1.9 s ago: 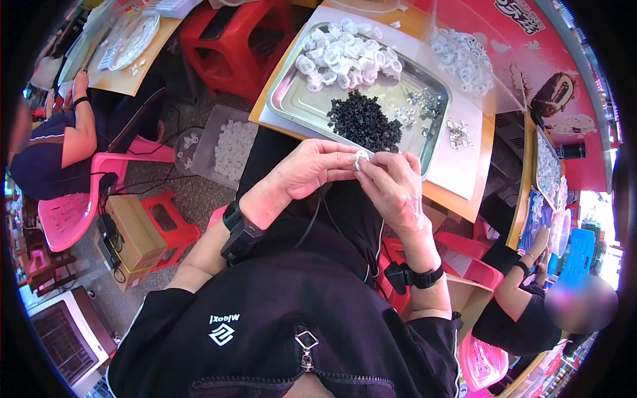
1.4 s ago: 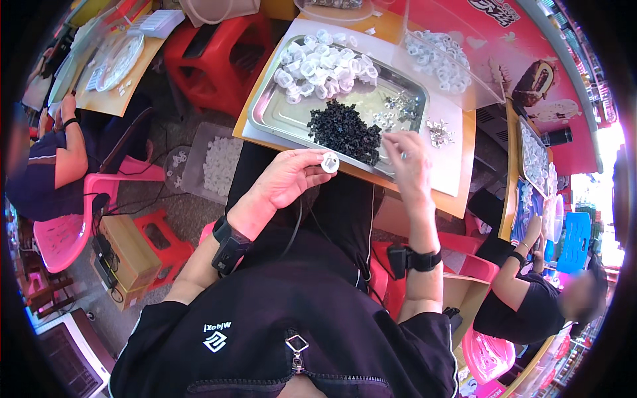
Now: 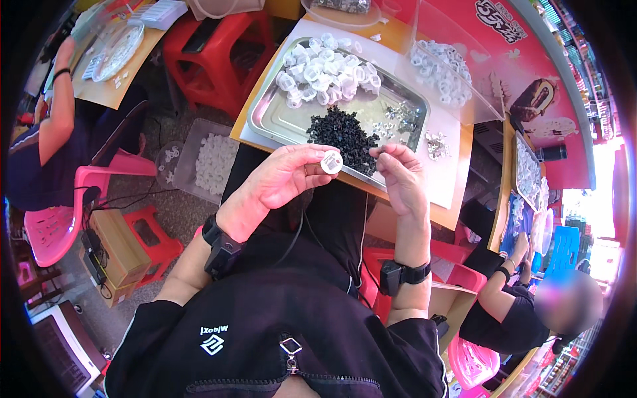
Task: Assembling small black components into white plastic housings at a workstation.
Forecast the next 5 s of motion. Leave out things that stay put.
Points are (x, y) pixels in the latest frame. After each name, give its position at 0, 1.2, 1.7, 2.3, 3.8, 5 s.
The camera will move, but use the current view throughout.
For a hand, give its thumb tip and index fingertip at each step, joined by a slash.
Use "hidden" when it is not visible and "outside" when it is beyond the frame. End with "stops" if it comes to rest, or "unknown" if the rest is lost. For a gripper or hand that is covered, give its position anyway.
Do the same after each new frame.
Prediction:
white plastic housing: (331, 162) (337, 178) (335, 182) (341, 168) hidden hidden
small black component: (378, 149) (341, 172) hidden hidden hidden hidden
left hand: (317, 151)/(333, 150) (329, 158)/(340, 165) (330, 164)/(338, 172) (333, 169)/(338, 160) (315, 158)/(319, 143) (330, 153)/(331, 127)
right hand: (382, 155)/(383, 146) (346, 178)/(350, 170) (344, 178)/(347, 173) (344, 169)/(346, 164) (395, 96)/(399, 86) (369, 127)/(364, 124)

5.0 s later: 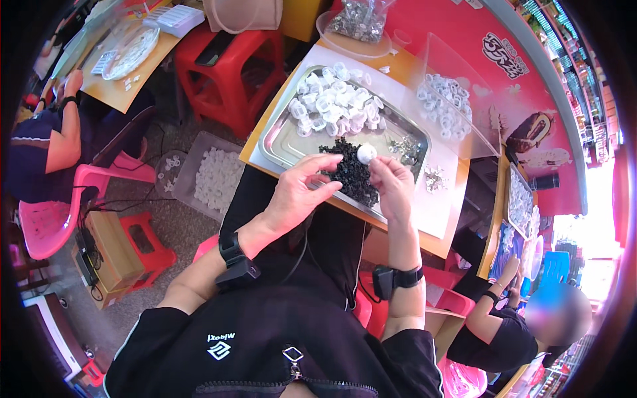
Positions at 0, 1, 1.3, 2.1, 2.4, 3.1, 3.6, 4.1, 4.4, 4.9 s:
white plastic housing: (366, 153) (321, 184) (335, 185) (330, 187) (331, 188) (332, 191) (330, 190) (327, 198) (329, 198) (334, 202)
small metal clip: hidden hidden (367, 185) (357, 188) (347, 197) (337, 191) hidden hidden hidden hidden
left hand: (336, 184)/(338, 159) (312, 177)/(322, 170) (322, 174)/(336, 171) (316, 178)/(330, 173) (318, 179)/(331, 174) (321, 183)/(333, 178) (319, 184)/(330, 178) (323, 188)/(331, 188) (327, 192)/(334, 192) (326, 200)/(338, 196)
right hand: (372, 160)/(368, 156) (392, 177)/(391, 170) (377, 185)/(374, 177) (364, 187)/(358, 180) (362, 188)/(358, 180) (342, 195)/(344, 189) (333, 205)/(334, 195) (330, 209)/(331, 205) (330, 209)/(332, 202) (332, 217)/(332, 206)

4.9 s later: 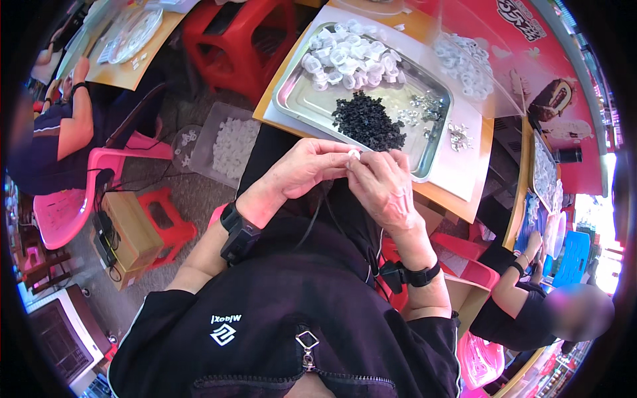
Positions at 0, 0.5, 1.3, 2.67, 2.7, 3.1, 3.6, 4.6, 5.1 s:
white plastic housing: (354, 155) (352, 156) (342, 155) (362, 146) (362, 146) (359, 148) (358, 151) (362, 145) (367, 144)
small black component: hidden hidden hidden (390, 135) (387, 136) (362, 143) hidden hidden hidden
left hand: (346, 153)/(359, 150) (344, 153)/(355, 150) (332, 144)/(344, 142) (348, 130)/(366, 133) (348, 131)/(366, 133) (348, 131)/(360, 135) (348, 137)/(359, 138) (353, 146)/(356, 141) (353, 152)/(359, 144)
right hand: (353, 173)/(352, 159) (354, 172)/(352, 161) (409, 136)/(408, 132) (396, 137)/(392, 132) (394, 137)/(391, 132) (369, 148)/(372, 140) (367, 149)/(369, 143) (364, 147)/(368, 143) (369, 154)/(377, 151)

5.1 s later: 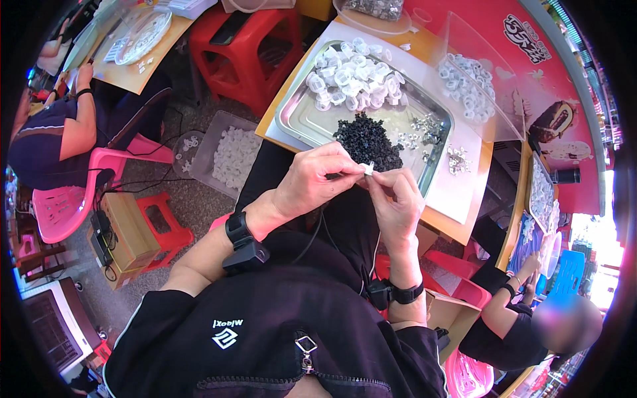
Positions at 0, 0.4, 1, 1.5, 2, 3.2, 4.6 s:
white plastic housing: hidden hidden hidden hidden (409, 108) (338, 158) (347, 158)
left hand: (353, 177)/(359, 169) (353, 180)/(358, 173) (346, 171)/(352, 154) (315, 147)/(325, 146) (317, 152)/(327, 153) (326, 145)/(339, 144) (333, 150)/(347, 147)
right hand: (368, 178)/(376, 176) (369, 181)/(378, 184) (378, 180)/(381, 175) (431, 97)/(433, 90) (414, 112)/(415, 112) (399, 133)/(402, 133) (375, 158)/(374, 153)

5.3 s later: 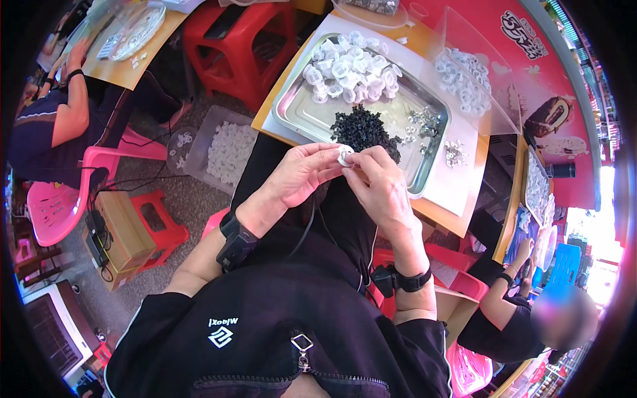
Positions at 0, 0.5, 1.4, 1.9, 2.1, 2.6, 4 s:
white plastic housing: (345, 155) (342, 165) (350, 170) (343, 170) (339, 164) (337, 163) (352, 168)
left hand: (332, 150)/(341, 147) (336, 156)/(342, 155) (339, 162)/(351, 158) (333, 162)/(343, 159) (328, 156)/(338, 154) (325, 156)/(336, 152) (339, 158)/(352, 156)
right hand: (349, 169)/(351, 161) (345, 177)/(348, 169) (352, 180)/(358, 164) (346, 183)/(348, 169) (402, 147)/(402, 141) (400, 140)/(399, 134) (408, 156)/(401, 153)

